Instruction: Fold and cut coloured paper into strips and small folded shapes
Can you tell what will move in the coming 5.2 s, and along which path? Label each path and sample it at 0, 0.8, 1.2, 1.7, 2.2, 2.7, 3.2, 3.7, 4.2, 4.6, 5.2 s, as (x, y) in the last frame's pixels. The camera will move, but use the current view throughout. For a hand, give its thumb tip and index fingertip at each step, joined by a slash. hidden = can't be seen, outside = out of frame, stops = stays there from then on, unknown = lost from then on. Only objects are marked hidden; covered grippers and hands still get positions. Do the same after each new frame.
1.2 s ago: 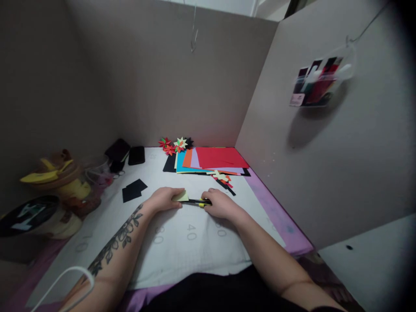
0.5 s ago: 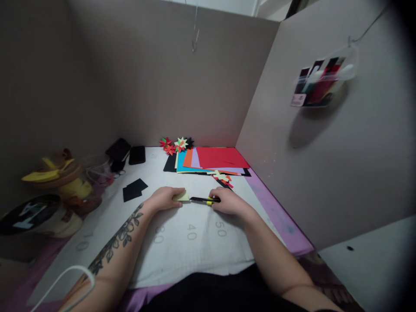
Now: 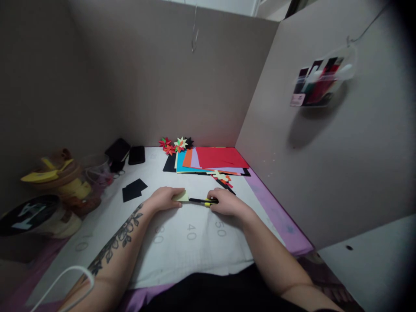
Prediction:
black and yellow utility knife: (211, 202) (205, 202) (206, 205) (200, 208) (194, 211) (207, 205) (216, 191) (216, 191) (212, 180) stops
light green paper square: (183, 197) (183, 199) (183, 199) (184, 199) (184, 200) (180, 201) (181, 205) (185, 182) (176, 178) (179, 182) (178, 181)
left hand: (180, 205)/(185, 190) (177, 197)/(185, 191) (176, 200)/(185, 191) (175, 200)/(185, 191) (175, 200)/(185, 191) (180, 191)/(183, 183) (178, 198)/(179, 197) (182, 185)/(180, 184) (177, 184)/(178, 180) stops
right hand: (213, 207)/(209, 202) (202, 205)/(196, 202) (204, 208)/(198, 205) (199, 211)/(196, 208) (192, 213)/(190, 210) (211, 209)/(202, 204) (215, 193)/(210, 188) (215, 193)/(211, 188) (213, 185)/(209, 176) stops

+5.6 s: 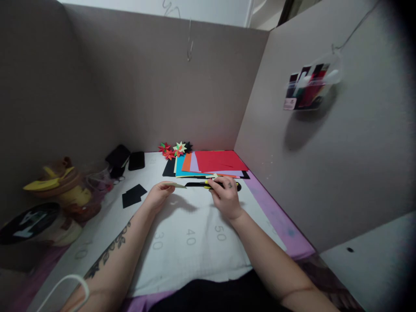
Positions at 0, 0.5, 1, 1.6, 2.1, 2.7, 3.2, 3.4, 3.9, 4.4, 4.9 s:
black and yellow utility knife: (212, 185) (212, 184) (209, 198) (208, 203) (206, 204) (205, 209) (206, 209) (207, 205) (207, 200) (207, 200) (207, 203)
light green paper square: (176, 185) (175, 184) (182, 195) (184, 195) (186, 199) (186, 199) (185, 198) (185, 197) (184, 202) stops
left hand: (176, 188)/(177, 186) (176, 189)/(177, 187) (175, 200)/(175, 198) (183, 199)/(187, 200) (184, 197)/(188, 193) (184, 197)/(188, 194) (184, 196)/(187, 194) (181, 195)/(184, 193) (186, 207)/(191, 198) (182, 209)/(188, 199) (182, 209)/(188, 198)
right hand: (214, 189)/(206, 182) (213, 188)/(206, 182) (207, 200)/(201, 197) (206, 206)/(202, 202) (204, 207)/(199, 204) (204, 211)/(201, 208) (204, 211)/(200, 209) (206, 207)/(201, 204) (207, 202)/(201, 199) stops

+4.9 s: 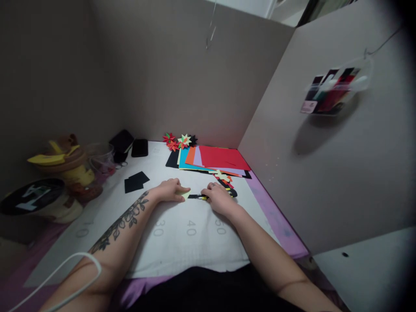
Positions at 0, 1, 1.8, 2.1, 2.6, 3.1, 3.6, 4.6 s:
black and yellow utility knife: (209, 196) (205, 203) (257, 197) stops
light green paper square: (186, 195) (185, 195) (184, 192) (183, 192) (184, 193) (183, 192) (190, 183) (195, 189)
thin light green paper strip: hidden hidden hidden (186, 197) (191, 206) (216, 176) hidden hidden
left hand: (183, 199)/(190, 190) (182, 194)/(189, 190) (178, 195)/(180, 186) (176, 193)/(177, 186) (179, 194)/(178, 186) (178, 190)/(175, 192) (184, 182)/(183, 185) (200, 201)/(203, 183)
right hand: (209, 197)/(202, 195) (206, 205)/(197, 203) (198, 195)/(191, 188) (196, 197)/(187, 193) (198, 200)/(195, 202) (223, 177)/(219, 174) (195, 189)/(196, 190) (195, 195)/(198, 197)

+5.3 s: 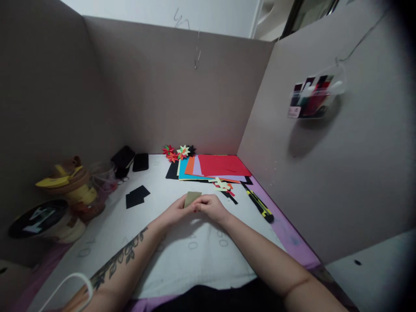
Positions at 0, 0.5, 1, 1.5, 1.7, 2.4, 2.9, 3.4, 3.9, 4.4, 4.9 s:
light green paper square: (192, 198) (140, 189) (141, 189) (136, 194) stops
creased red paper sheet: (227, 166) (227, 166) (227, 166) (227, 166) (224, 165) (194, 162) (179, 196) (185, 199) (186, 198) (186, 197) (197, 185)
left hand: (198, 206)/(201, 202) (133, 191)/(134, 187) (147, 187)/(141, 184) (159, 193)/(158, 189) (161, 192)/(160, 188) (165, 188)/(163, 182) (181, 196)/(183, 195) (183, 195)/(186, 195) (187, 206)/(189, 196) (186, 202)/(187, 201) (176, 196)/(173, 199)
right hand: (194, 207)/(192, 208) (192, 206)/(189, 207) (206, 181)/(204, 181) (222, 169)/(230, 162) (218, 169)/(226, 161) (202, 165)/(201, 162) (186, 213)/(185, 187) (186, 212)/(186, 192) (187, 209)/(187, 192) (190, 206)/(186, 192) (209, 184)/(211, 180)

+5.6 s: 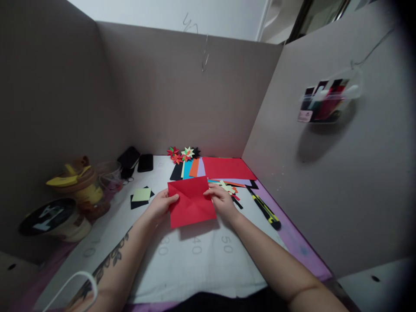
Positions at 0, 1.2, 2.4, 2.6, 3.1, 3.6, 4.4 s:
creased red paper sheet: (192, 202) (195, 185) (194, 191) stops
left hand: (182, 196)/(183, 191) (184, 193)/(181, 187) (179, 191)/(174, 197) stops
right hand: (212, 196)/(204, 192) (210, 189)/(214, 197) (209, 189)/(216, 196) (210, 190)/(216, 196) (211, 190)/(216, 196) (211, 190)/(217, 197) (214, 188)/(214, 191)

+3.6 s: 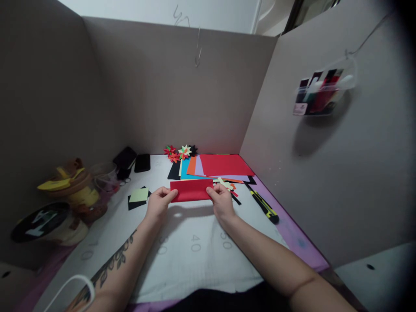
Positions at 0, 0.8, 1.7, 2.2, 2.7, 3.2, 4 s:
creased red paper sheet: (192, 191) (192, 191) (193, 191) (194, 192) (194, 192) (190, 201) (188, 206)
left hand: (176, 191)/(169, 197) (176, 191)/(169, 197) (178, 192)/(171, 197) (178, 193)/(171, 198) (178, 193)/(170, 198) (176, 201)/(172, 197) (172, 207)/(176, 200)
right hand: (209, 187)/(215, 195) (211, 186)/(212, 188) (214, 184)/(214, 187) (215, 184)/(215, 186) (215, 185)/(215, 187) (206, 193)/(207, 195) (202, 199)/(197, 198)

